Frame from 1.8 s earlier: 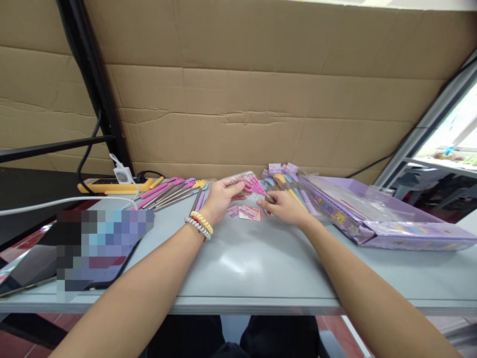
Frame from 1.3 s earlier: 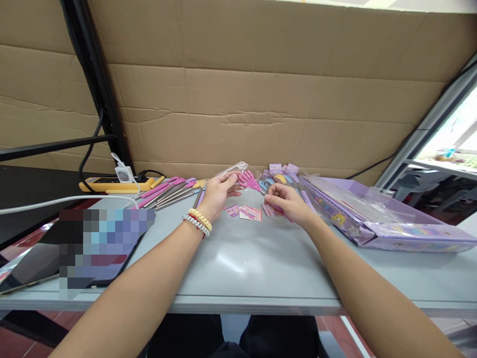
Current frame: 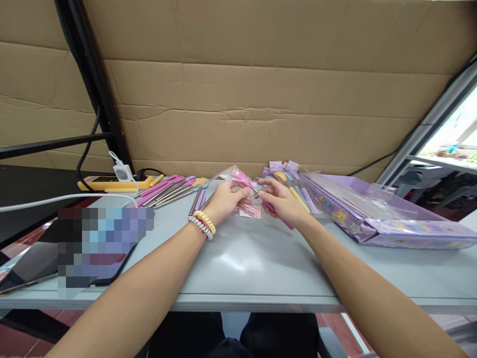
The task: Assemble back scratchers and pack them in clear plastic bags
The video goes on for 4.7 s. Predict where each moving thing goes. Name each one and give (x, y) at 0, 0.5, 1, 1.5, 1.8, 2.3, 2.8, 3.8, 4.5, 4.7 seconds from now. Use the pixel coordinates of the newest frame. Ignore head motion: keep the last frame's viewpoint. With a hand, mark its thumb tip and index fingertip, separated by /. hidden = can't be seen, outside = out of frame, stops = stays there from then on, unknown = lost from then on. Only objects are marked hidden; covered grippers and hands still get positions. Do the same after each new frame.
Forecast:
pink back scratcher: (261, 197) (259, 188) (242, 186) (232, 180) (228, 179) (230, 182) (228, 178) (217, 174) (238, 177) (235, 178)
clear plastic bag: (234, 177) (231, 170) (209, 170) (206, 166) (211, 170) (220, 176) (223, 174) (213, 171) (233, 165) (228, 167)
left hand: (255, 190)/(249, 191) (259, 190)/(254, 191) (224, 163)/(221, 167) (238, 173)/(238, 178) (232, 172)/(231, 177) (243, 180)/(243, 185) (247, 185)/(245, 188) (238, 177)/(237, 185) (259, 194)/(254, 198) (261, 205)/(254, 198)
right hand: (258, 191)/(258, 186) (258, 190)/(260, 192) (256, 197)/(258, 196) (256, 189)/(262, 193) (259, 199)/(258, 188) (256, 213)/(256, 196) (252, 210)/(255, 200) (252, 216)/(252, 198) (253, 206)/(258, 211) (255, 204)/(261, 208)

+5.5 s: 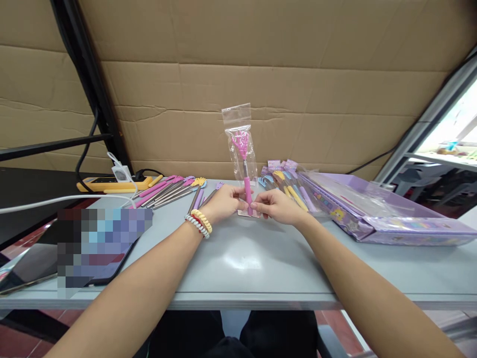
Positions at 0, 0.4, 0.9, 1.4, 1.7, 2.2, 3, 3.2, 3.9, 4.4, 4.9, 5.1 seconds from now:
pink back scratcher: (247, 177) (255, 179) (253, 180) (254, 181) (256, 180) (253, 182) (252, 181) (251, 182) (251, 183) (249, 186) (248, 193) (248, 200)
clear plastic bag: (244, 161) (256, 163) (254, 166) (254, 172) (255, 171) (252, 175) (252, 172) (251, 175) (250, 177) (248, 180) (247, 188) (246, 197)
left hand: (249, 208)/(257, 200) (248, 213)/(260, 205) (254, 210)/(257, 199) (252, 206)/(253, 205) (252, 205)/(253, 201) (253, 207)/(252, 204) (254, 207)/(246, 209) (255, 208)/(246, 212) (254, 210)/(246, 214) (247, 214)/(243, 217) (250, 218)/(248, 218) (252, 223)/(249, 222)
right hand: (250, 207)/(257, 215) (250, 213)/(252, 220) (250, 210)/(255, 217) (250, 209)/(258, 217) (251, 207)/(258, 216) (248, 204)/(261, 220) (249, 205)/(265, 218) (248, 207)/(265, 218) (249, 205)/(263, 219) (246, 208)/(263, 220) (247, 211)/(267, 222) (246, 216)/(267, 226)

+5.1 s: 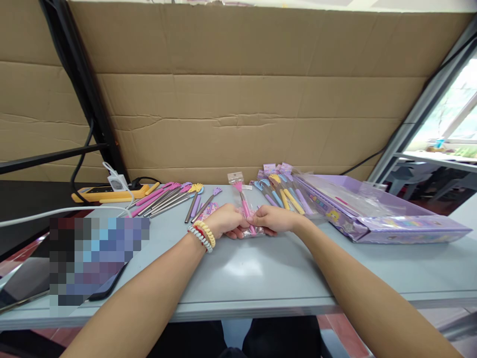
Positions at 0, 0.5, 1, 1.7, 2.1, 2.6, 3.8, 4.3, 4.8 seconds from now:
pink back scratcher: (244, 205) (244, 211) (244, 214) stops
clear plastic bag: (243, 202) (243, 208) (243, 211) stops
left hand: (250, 228)/(247, 227) (247, 228)/(245, 227) (244, 234)/(240, 233) (215, 199)/(213, 203) (206, 201)/(203, 202) (207, 205)/(204, 205) (197, 198)/(197, 197) stops
right hand: (244, 222)/(265, 231) (244, 224)/(265, 232) (245, 229)/(266, 229) (247, 226)/(267, 223) (250, 237)/(267, 223) (249, 237)/(266, 226) (251, 242)/(254, 237) (250, 235)/(254, 234) (249, 228)/(259, 228)

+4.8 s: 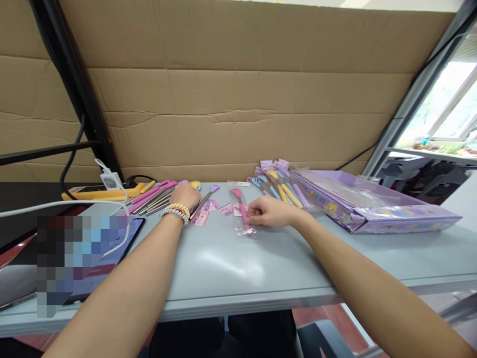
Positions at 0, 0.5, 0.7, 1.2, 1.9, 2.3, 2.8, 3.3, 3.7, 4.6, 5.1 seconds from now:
left hand: (195, 196)/(194, 194) (196, 198)/(193, 197) (198, 198)/(195, 199) (197, 196)/(194, 198) (197, 193)/(190, 194) (234, 196)/(231, 196) (246, 212)/(242, 209) (249, 230)/(246, 208) (248, 229)/(245, 207) (249, 230)/(244, 206) (249, 227)/(243, 202)

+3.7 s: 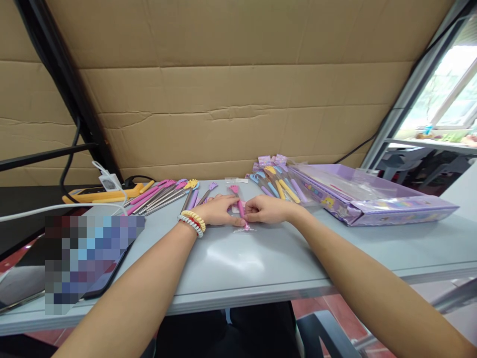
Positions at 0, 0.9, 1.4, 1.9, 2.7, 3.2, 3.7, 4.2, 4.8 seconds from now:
left hand: (246, 226)/(243, 204) (247, 226)/(243, 202) (246, 223)/(241, 199) (245, 215)/(240, 198) (228, 198)/(229, 200) (227, 204)/(227, 205) (220, 201)/(223, 201) (207, 194)/(212, 192) (211, 193)/(214, 190)
right hand: (247, 220)/(253, 221) (245, 218)/(258, 219) (246, 219)/(260, 219) (243, 218)/(259, 217) (251, 202)/(260, 206) (251, 201)/(261, 205) (251, 202)/(262, 205) (252, 201)/(261, 204) (273, 195)/(271, 194)

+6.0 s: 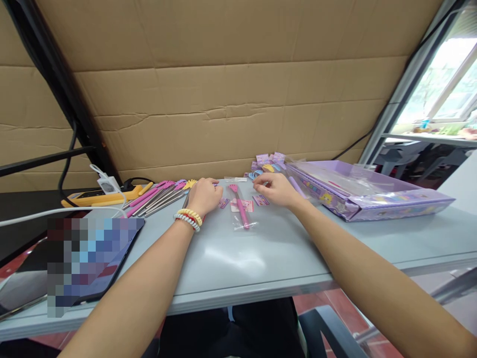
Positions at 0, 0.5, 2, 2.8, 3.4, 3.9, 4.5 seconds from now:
pink back scratcher: (239, 205) (239, 205) (239, 205) (240, 204) (239, 202) (240, 198) (245, 182)
clear plastic bag: (239, 203) (239, 203) (239, 203) (240, 202) (238, 200) (240, 194) (243, 176)
left hand: (217, 188)/(219, 186) (220, 183)/(220, 195) (208, 189)/(214, 187) (243, 223)/(222, 225) (245, 224)/(230, 224) (245, 214)/(242, 212) (241, 201)/(244, 197)
right hand: (257, 187)/(256, 191) (264, 182)/(261, 193) (276, 184)/(270, 179) (252, 222)/(259, 213) (248, 228)/(252, 219) (245, 225)/(250, 219) (242, 209)/(252, 204)

